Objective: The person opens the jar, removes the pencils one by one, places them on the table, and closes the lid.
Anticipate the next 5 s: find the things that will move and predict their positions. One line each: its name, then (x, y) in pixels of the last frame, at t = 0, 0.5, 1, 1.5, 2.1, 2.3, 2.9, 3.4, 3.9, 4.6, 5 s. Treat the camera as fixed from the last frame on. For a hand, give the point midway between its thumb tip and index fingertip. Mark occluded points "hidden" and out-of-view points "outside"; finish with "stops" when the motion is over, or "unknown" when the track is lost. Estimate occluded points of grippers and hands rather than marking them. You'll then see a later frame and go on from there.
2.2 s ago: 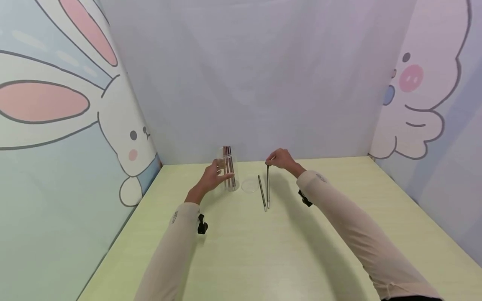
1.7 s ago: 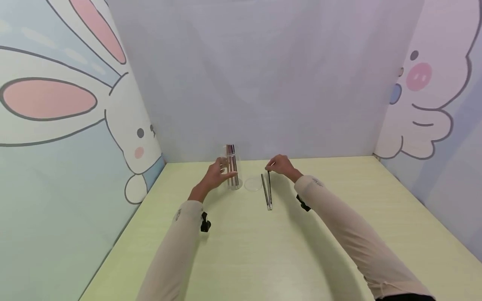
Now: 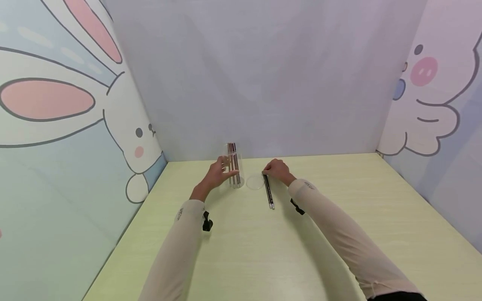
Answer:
right hand: (264, 174) (265, 173) (266, 164) (259, 150) (250, 141) (246, 139) (234, 140) (227, 145) (227, 147) (228, 146) (229, 136)

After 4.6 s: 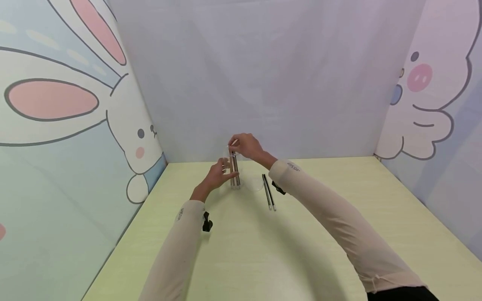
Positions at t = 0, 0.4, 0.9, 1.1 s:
yellow pencil: (233, 166) (234, 160) (236, 152) hidden
right hand: (228, 147) (230, 137) (232, 128) unknown

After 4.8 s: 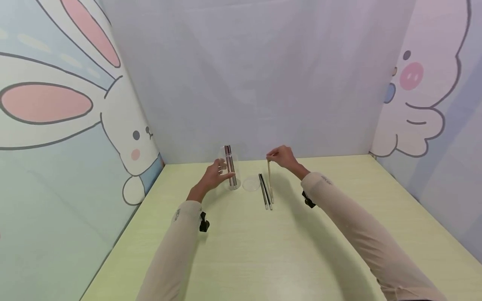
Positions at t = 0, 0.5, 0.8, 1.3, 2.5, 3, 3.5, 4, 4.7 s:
yellow pencil: (270, 181) (269, 185) (268, 187) (267, 190) stops
right hand: (268, 156) (267, 161) (267, 164) (265, 170) (262, 175) (263, 174) (263, 171) (258, 161) (247, 147)

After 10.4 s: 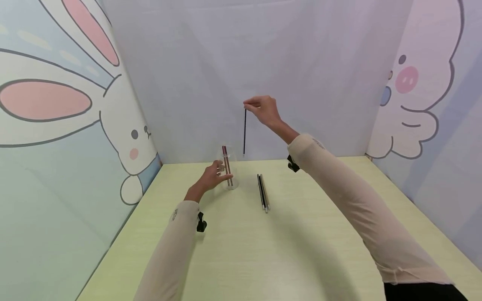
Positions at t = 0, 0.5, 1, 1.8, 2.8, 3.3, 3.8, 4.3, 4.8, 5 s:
dark blue pencil: (245, 131) (258, 144) (265, 159) (269, 184) (268, 192) stops
right hand: (244, 102) (259, 116) (264, 136) (267, 160) (263, 173) (262, 175) (262, 175) (263, 174) (260, 165) (257, 160)

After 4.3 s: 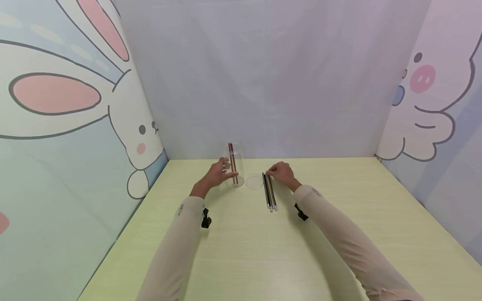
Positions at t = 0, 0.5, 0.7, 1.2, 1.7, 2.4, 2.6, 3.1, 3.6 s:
right hand: (269, 173) (266, 163) (263, 159) (253, 149) (243, 141) (231, 143) stops

